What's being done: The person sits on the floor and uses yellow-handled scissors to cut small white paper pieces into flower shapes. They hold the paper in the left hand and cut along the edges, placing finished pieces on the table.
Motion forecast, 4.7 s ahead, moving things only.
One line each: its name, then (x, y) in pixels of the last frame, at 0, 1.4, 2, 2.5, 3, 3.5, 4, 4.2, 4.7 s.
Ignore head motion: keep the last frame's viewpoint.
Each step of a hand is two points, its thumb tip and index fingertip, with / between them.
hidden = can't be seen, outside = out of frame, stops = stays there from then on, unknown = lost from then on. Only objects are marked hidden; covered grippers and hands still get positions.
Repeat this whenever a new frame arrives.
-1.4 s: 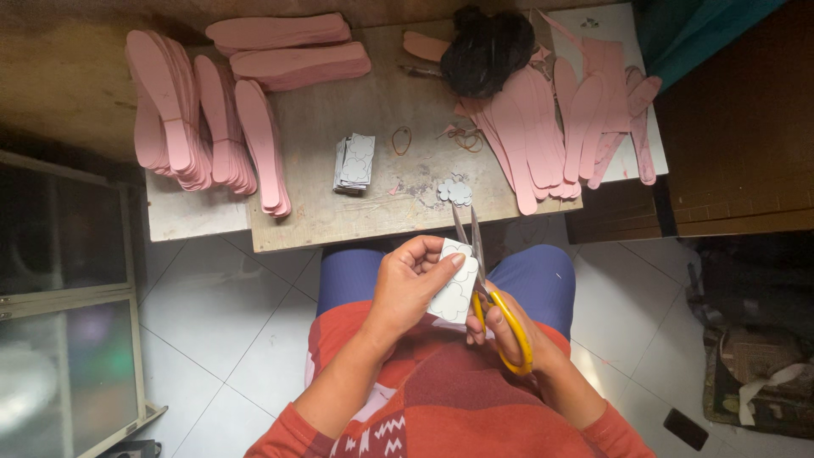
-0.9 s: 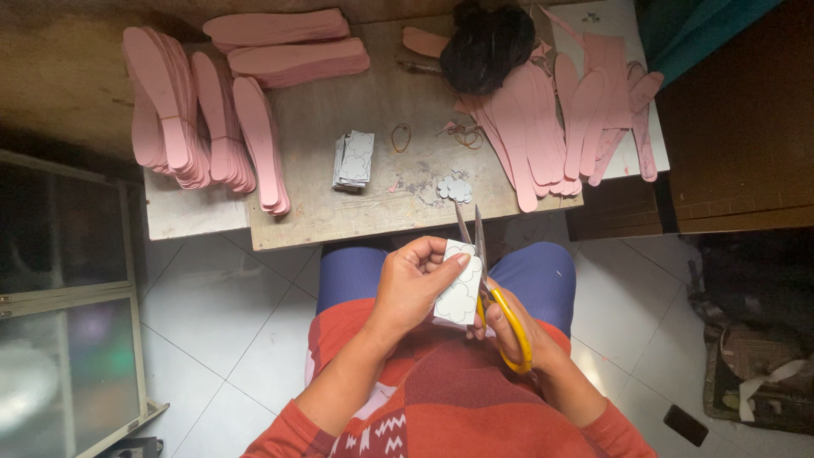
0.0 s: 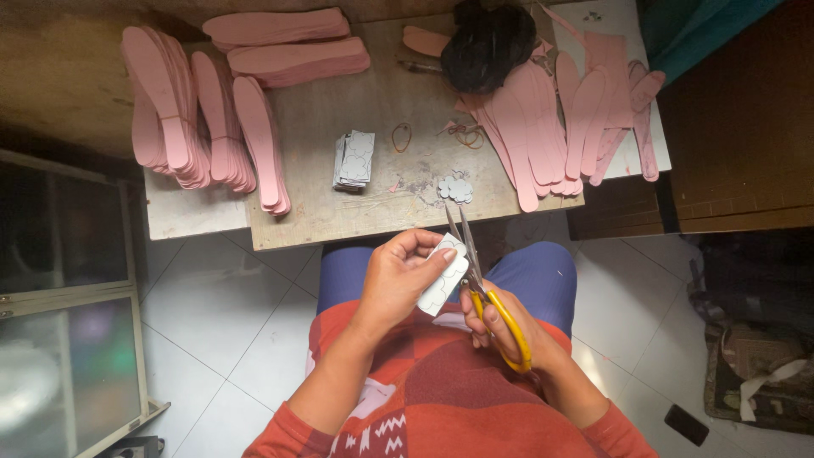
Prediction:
white paper piece with flower outlines: (444, 275) (432, 259) (436, 232) (439, 235) (432, 216) (437, 229) (437, 228) (434, 224) (435, 215)
left hand: (448, 253)/(448, 246) (434, 237)/(422, 207) (459, 233)/(454, 228) (460, 243)/(453, 237) (444, 235)/(429, 210) (455, 241)/(438, 218) (454, 242)/(427, 208) (449, 242)/(421, 206) (439, 236)/(408, 196)
right hand: (488, 307)/(465, 311) (485, 304)/(469, 316) (480, 287)/(458, 297) (496, 290)/(461, 295) (484, 295)/(461, 305) (487, 293)/(456, 293) (492, 296)/(462, 298) (489, 296)/(461, 300) (480, 295)/(466, 307)

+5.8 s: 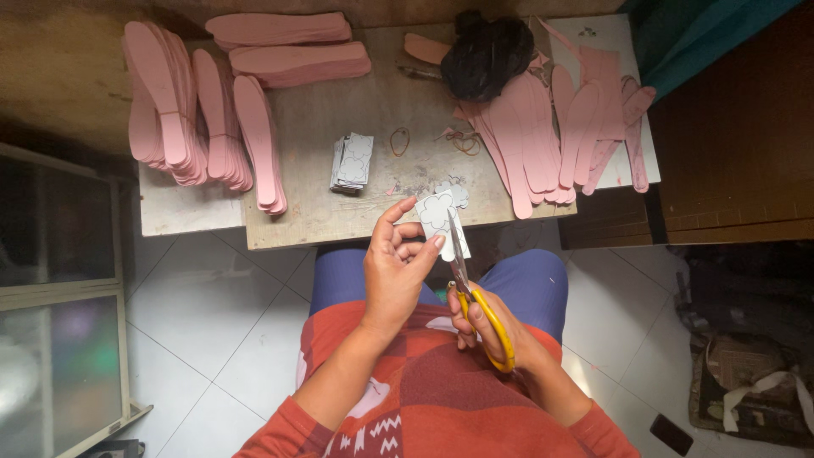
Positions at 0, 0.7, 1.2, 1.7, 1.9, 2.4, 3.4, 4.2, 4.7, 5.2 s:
yellow-handled scissors: (466, 289) (480, 282) (487, 279) (487, 281) (485, 279) (476, 279) (480, 282) (474, 282) stops
white paper piece with flower outlines: (441, 225) (436, 244) (459, 261) (458, 262) (454, 260) (440, 254) (444, 261) (430, 248) (423, 229) (432, 240)
left hand: (439, 241)/(413, 200) (443, 253)/(438, 236) (463, 270)/(463, 269) (463, 267)/(457, 266) (460, 265)/(456, 264) (448, 257)/(432, 231) (460, 263)/(449, 242) (446, 252)/(430, 225) (432, 239)/(415, 216) (455, 255)/(435, 222)
right hand: (472, 304)/(455, 313) (501, 305)/(463, 309) (505, 305)/(465, 299) (495, 306)/(471, 302) (490, 302)/(471, 304) (481, 300)/(459, 300) (500, 302)/(454, 302) (491, 298)/(461, 310) (481, 300)/(462, 314) (482, 298)/(452, 299)

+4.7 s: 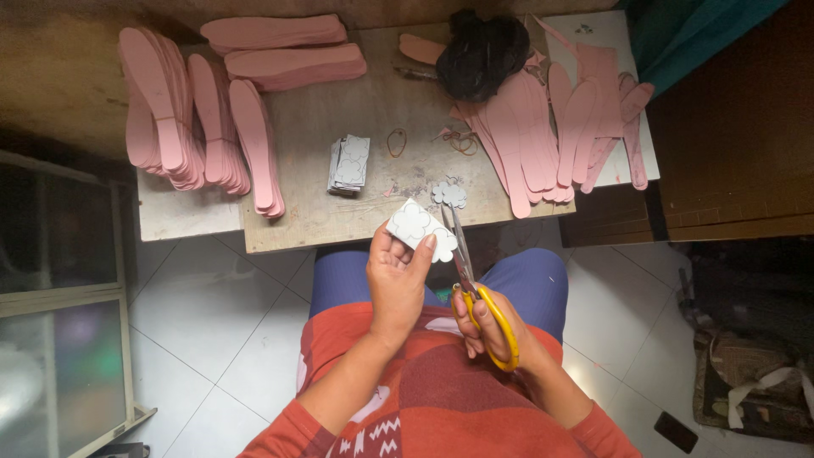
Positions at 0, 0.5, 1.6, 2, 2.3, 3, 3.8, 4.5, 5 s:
white paper piece with flower outlines: (421, 230) (430, 241) (430, 224) (441, 224) (444, 226) (453, 219) (461, 223) (461, 228) (466, 231)
left hand: (430, 240)/(413, 217) (453, 256)/(434, 223) (433, 243)/(406, 208) (447, 254)/(423, 217) (449, 256)/(425, 218) (434, 244)/(411, 208) (442, 249)/(419, 208) (432, 246)/(407, 204) (443, 251)/(436, 229)
right hand: (479, 301)/(461, 315) (481, 298)/(451, 299) (473, 301)/(458, 314) (479, 300)/(452, 301) (480, 298)/(454, 304) (474, 305)/(463, 318) (477, 306)/(461, 313) (470, 308)/(466, 320) (481, 306)/(452, 312)

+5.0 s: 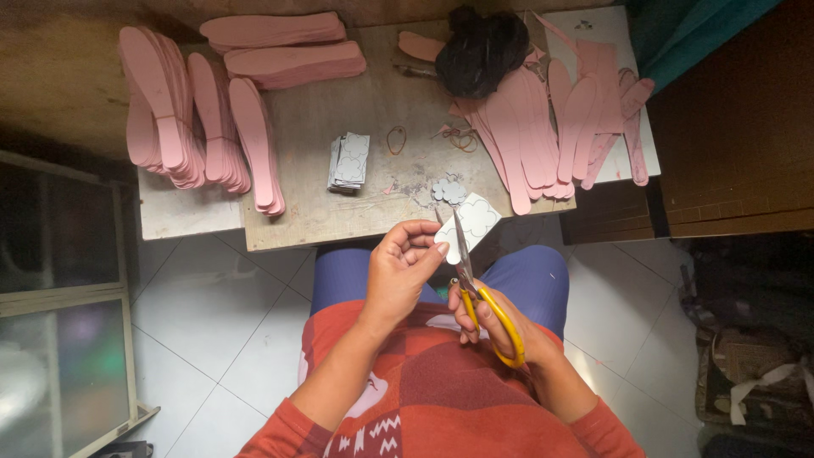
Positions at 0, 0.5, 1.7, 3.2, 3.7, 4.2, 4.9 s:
white paper piece with flower outlines: (467, 228) (455, 228) (448, 248) (445, 234) (444, 230) (450, 237) (451, 232)
left hand: (444, 248)/(437, 226) (447, 239)/(454, 242) (461, 259)/(458, 245) (442, 250)/(435, 234) (437, 243)/(428, 226) (453, 253)/(446, 234) (439, 249)/(428, 220)

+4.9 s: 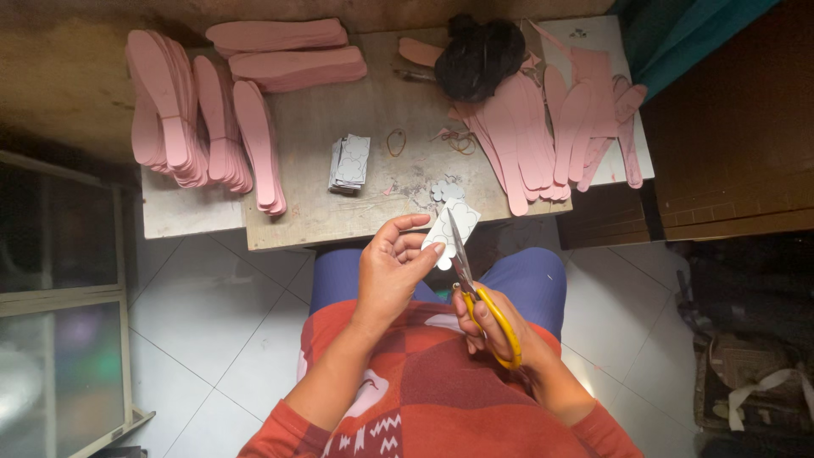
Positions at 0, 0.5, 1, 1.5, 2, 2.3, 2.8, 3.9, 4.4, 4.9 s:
white paper piece with flower outlines: (450, 232) (455, 223) (465, 232) (463, 233) (463, 233) (466, 237) (468, 240) (460, 250) (464, 246) (477, 246)
left hand: (438, 248)/(427, 220) (445, 250)/(426, 219) (449, 252)/(435, 227) (441, 249)/(425, 220) (444, 247)/(424, 217) (450, 250)/(434, 222) (450, 251)/(433, 219) (433, 244)/(411, 207) (436, 243)/(428, 221) (448, 246)/(443, 236)
right hand: (477, 303)/(461, 313) (474, 296)/(459, 307) (479, 297)/(456, 297) (477, 298)/(462, 308) (475, 297)/(458, 308) (474, 297)/(452, 299) (478, 300)/(455, 302) (464, 305)/(468, 316) (485, 304)/(450, 311) (489, 306)/(452, 306)

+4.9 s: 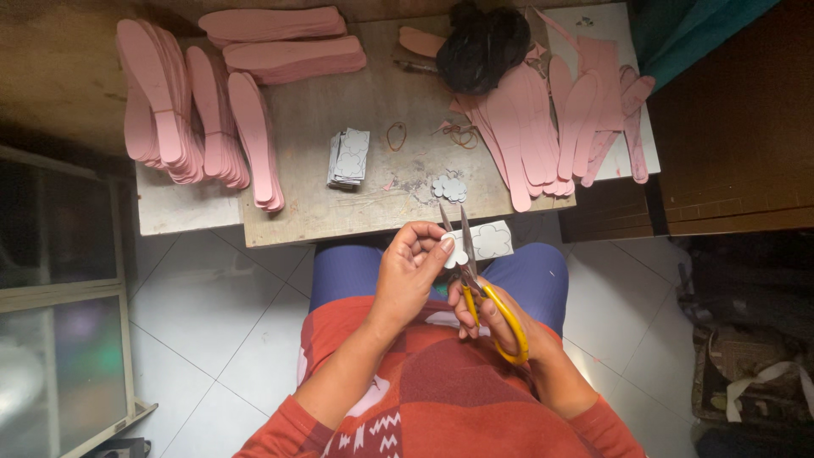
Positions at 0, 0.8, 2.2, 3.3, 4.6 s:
white paper piece with flower outlines: (478, 243) (469, 233) (469, 240) (464, 239) (456, 252)
left hand: (449, 243)/(444, 233) (463, 257)/(457, 256) (455, 255)/(453, 244) (452, 249)/(432, 215) (443, 250)/(430, 220)

